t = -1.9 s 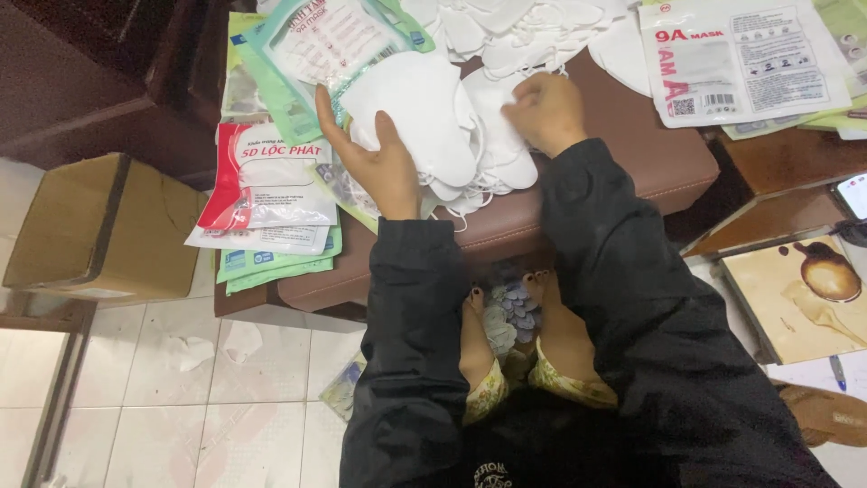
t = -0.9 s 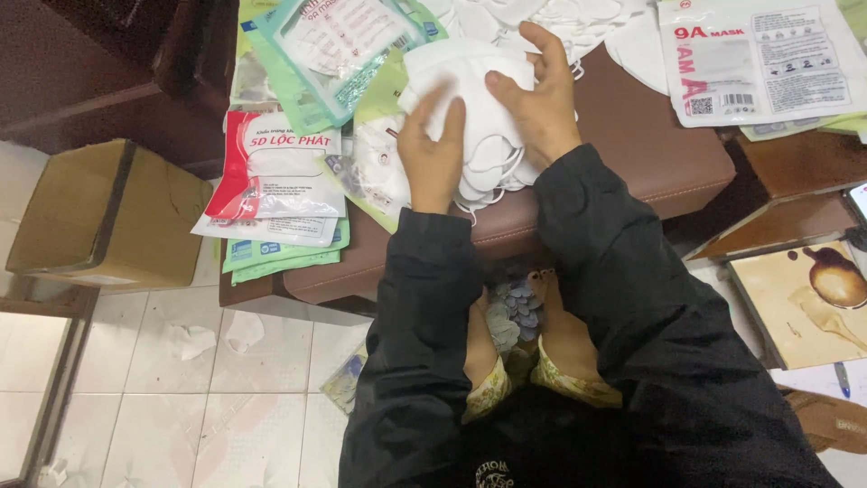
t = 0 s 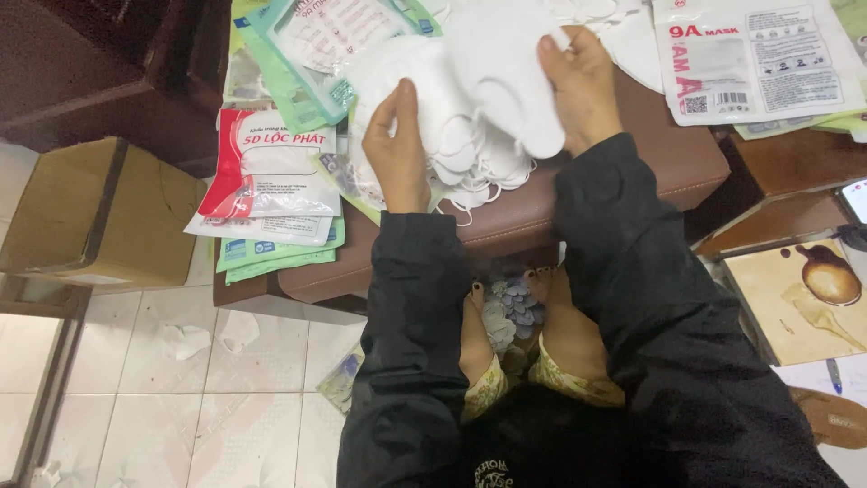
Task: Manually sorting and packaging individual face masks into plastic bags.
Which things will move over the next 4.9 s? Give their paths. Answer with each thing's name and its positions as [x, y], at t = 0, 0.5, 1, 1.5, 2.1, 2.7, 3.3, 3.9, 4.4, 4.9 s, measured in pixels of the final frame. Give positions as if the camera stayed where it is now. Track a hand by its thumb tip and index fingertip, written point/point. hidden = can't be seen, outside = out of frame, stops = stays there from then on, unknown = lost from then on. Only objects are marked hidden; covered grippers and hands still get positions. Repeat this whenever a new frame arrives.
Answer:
stack of white face masks: [417, 103] [412, 103] [398, 100] [420, 108] [407, 103] [429, 113] [379, 103] [438, 113] [397, 102] [395, 102]
white face mask: [505, 75] [420, 92] hidden hidden hidden hidden hidden hidden hidden hidden
white face mask: hidden [497, 106] [533, 27] [431, 99] hidden hidden hidden hidden hidden hidden
white face mask: hidden hidden hidden [501, 120] [515, 79] [451, 100] [379, 89] hidden hidden hidden
white face mask: hidden hidden hidden hidden hidden hidden [506, 65] [466, 95] [400, 87] [397, 87]
white face mask: hidden hidden hidden hidden hidden hidden hidden hidden [501, 127] [512, 103]
left hand: [412, 95]/[410, 88] [396, 114]/[348, 77] [384, 103]/[378, 91] [404, 108]/[403, 104] [391, 114]/[346, 82] [410, 110]/[398, 86] [362, 108]/[351, 91] [431, 111]/[423, 91] [352, 106]/[367, 117] [346, 107]/[362, 105]
right hand: [544, 48]/[544, 31] [501, 114]/[525, 76] [560, 30]/[563, 27] [503, 89]/[524, 62] [552, 49]/[562, 42] [505, 64]/[517, 35] [551, 47]/[558, 43] [503, 73]/[506, 43] [512, 92]/[529, 68] [554, 62]/[556, 57]

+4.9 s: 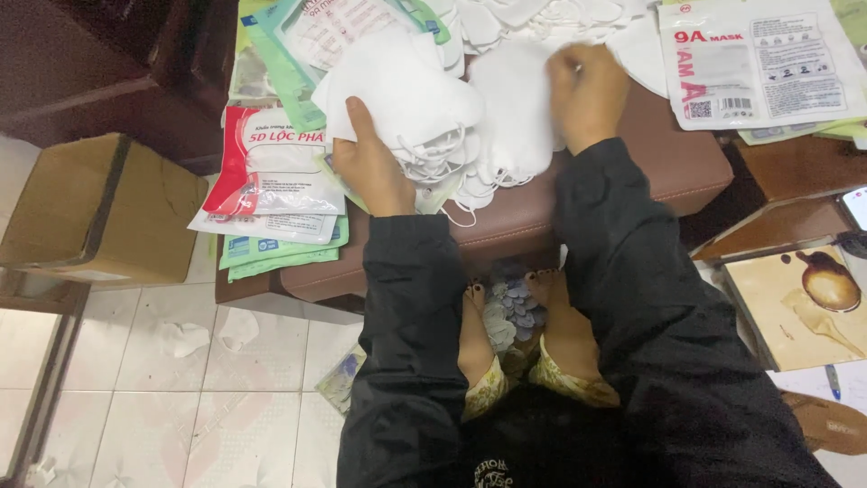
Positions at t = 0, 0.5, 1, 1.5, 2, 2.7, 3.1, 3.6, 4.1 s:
stack of white face masks: [398, 103] [457, 122] [405, 102] [411, 106] [448, 117] [456, 111] [481, 115] [478, 114] [469, 112]
white face mask: [515, 106] [488, 108] [412, 89] [416, 94] hidden hidden hidden hidden hidden
white face mask: hidden hidden [501, 109] [552, 54] [459, 93] [456, 89] hidden hidden hidden
white face mask: hidden hidden hidden hidden hidden [570, 31] [502, 81] [482, 101] [471, 101]
left hand: [350, 107]/[366, 106] [434, 94]/[445, 110] [364, 104]/[371, 104] [381, 104]/[385, 102] [420, 108]/[416, 103] [428, 102]/[423, 89] [457, 105]/[428, 84] [456, 103]/[431, 90] [453, 118]/[425, 85]
right hand: [557, 65]/[559, 60] [523, 63]/[525, 56] [509, 125]/[532, 84] [570, 40]/[572, 35] [520, 69]/[525, 62] [628, 24]/[641, 8] [547, 56]/[552, 39] [494, 74]/[532, 36] [486, 96]/[499, 58]

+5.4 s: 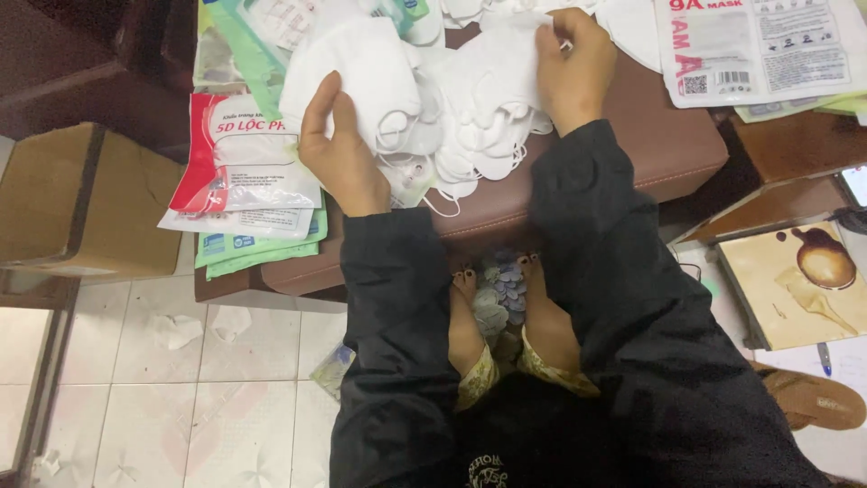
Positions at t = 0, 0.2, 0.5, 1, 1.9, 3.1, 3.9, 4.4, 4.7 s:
stack of white face masks: [355, 84] [357, 84] [410, 94] [388, 82] [383, 83] [388, 84] [413, 92] [379, 84] [374, 83]
white face mask: [499, 68] [504, 39] [453, 62] [392, 71] hidden hidden hidden hidden hidden
white face mask: hidden hidden hidden [499, 86] [396, 73] hidden hidden hidden hidden
white face mask: hidden hidden hidden hidden [491, 99] [406, 76] hidden hidden hidden
white face mask: hidden hidden hidden hidden hidden [488, 84] [431, 78] [389, 70] [381, 69]
white face mask: hidden hidden hidden hidden hidden hidden hidden [482, 96] [511, 49]
left hand: [344, 103]/[336, 81] [344, 100]/[337, 80] [411, 82]/[392, 79] [369, 102]/[359, 73] [367, 87]/[362, 77] [362, 97]/[344, 68] [388, 84]/[380, 84] [345, 89]/[342, 90] [347, 92]/[331, 83]
right hand: [546, 34]/[548, 24] [573, 7]/outside [504, 35]/[504, 23] [524, 76]/[554, 20] [493, 83]/[516, 43] [487, 92]/[504, 48] [498, 20]/[497, 23] [489, 89]/[494, 76] [551, 8]/outside

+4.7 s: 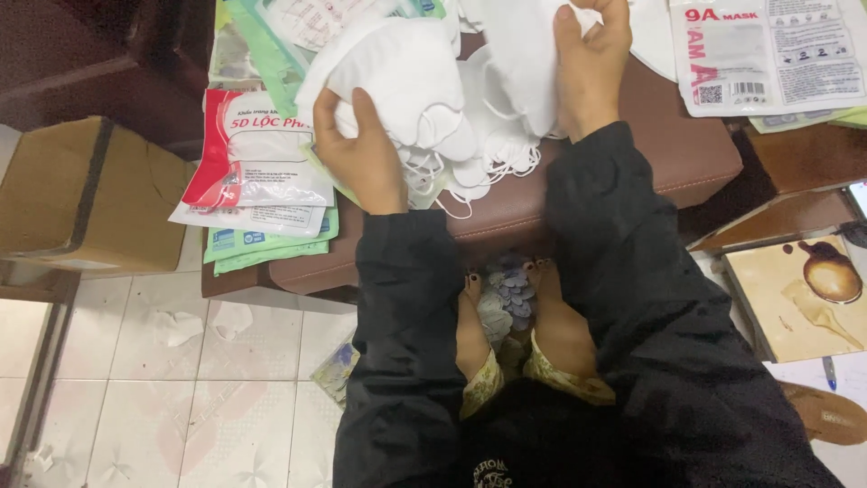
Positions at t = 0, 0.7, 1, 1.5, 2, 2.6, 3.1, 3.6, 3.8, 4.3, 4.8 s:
stack of white face masks: [386, 88] [394, 84] [379, 81] [380, 81] [410, 92] [439, 97] [439, 99] [447, 96] [463, 104] [460, 110] [465, 114]
small pile of white face masks: [499, 129] [499, 129] [484, 102] [529, 68] [551, 99] stops
white face mask: [522, 57] [401, 74] hidden hidden hidden hidden hidden hidden hidden hidden hidden
white face mask: hidden hidden hidden hidden [528, 74] [475, 73] [452, 87] [457, 86] hidden hidden hidden
white face mask: hidden hidden hidden hidden hidden hidden [539, 71] [539, 51] [479, 95] [473, 104] [474, 109]
left hand: [360, 96]/[343, 86] [342, 90]/[354, 84] [323, 97]/[332, 86] [324, 96]/[331, 85] [371, 90]/[378, 85] [408, 77]/[412, 84] [400, 92]/[400, 86] [402, 88]/[405, 83] [430, 81]/[430, 81] [431, 92]/[428, 83] [441, 93]/[438, 85]
right hand: [563, 17]/[576, 4] [484, 79]/[507, 34] [462, 155]/[492, 42] [543, 79]/outside [571, 41]/[564, 30] [541, 30]/[546, 14] [567, 64]/[579, 31] [584, 12]/outside [512, 55]/[515, 30] [552, 68]/[563, 32] [570, 17]/[589, 7]

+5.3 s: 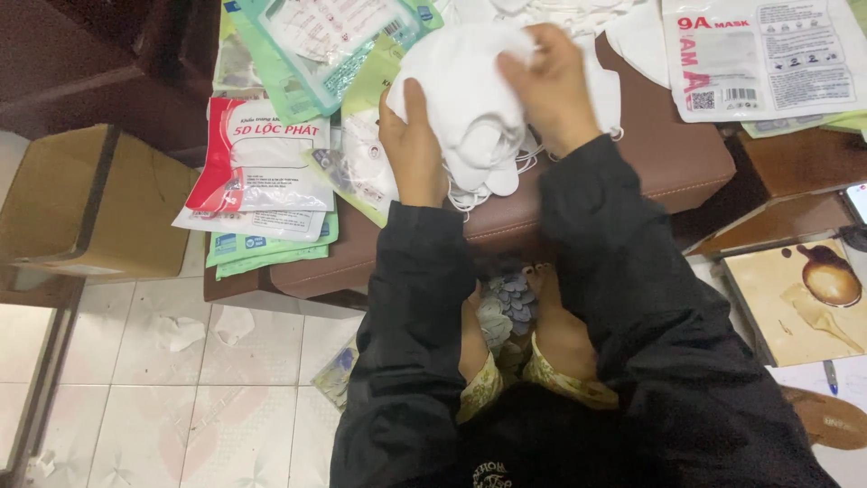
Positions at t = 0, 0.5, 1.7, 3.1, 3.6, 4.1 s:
small pile of white face masks: [593, 95] [593, 95] [593, 95] [593, 95] [561, 99] [528, 76]
white face mask: [467, 88] [447, 102] hidden hidden hidden hidden
white face mask: hidden [542, 83] [579, 34] [469, 75] [450, 96] hidden
left hand: [410, 87]/[413, 75] [416, 105]/[366, 61] [401, 80]/[415, 82] [405, 82]/[411, 75] [420, 104]/[384, 65] [438, 84]/[435, 81]
right hand: [505, 66]/[515, 36] [564, 71]/[594, 29] outside [529, 50]/[527, 39] [580, 104]/[615, 64] [572, 46]/[580, 28]

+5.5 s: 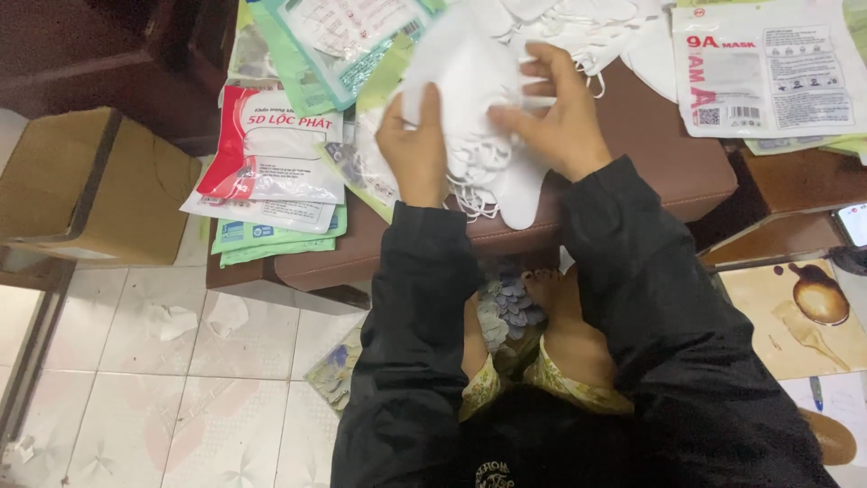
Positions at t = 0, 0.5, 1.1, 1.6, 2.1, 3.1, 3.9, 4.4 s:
stack of white face masks: [458, 108] [348, 75] [320, 91] [248, 134] [213, 164] [466, 91] [496, 89] [433, 80]
light green mask packet: [371, 142] [371, 142] [371, 142] [412, 152] [305, 13] [339, 71] stops
left hand: [431, 93]/[425, 89] [313, 102]/[292, 98] [285, 128]/[278, 109] [215, 180]/[213, 159] [180, 219]/[177, 193] [430, 103]/[427, 84] [452, 62]/[463, 65] [396, 85]/[393, 77]
right hand: [499, 119]/[528, 48] [499, 171]/[486, 103] [460, 96]/[463, 42] [440, 104]/[441, 96] outside [547, 109]/[584, 59] [572, 58]/[582, 22] [534, 94]/[564, 56]

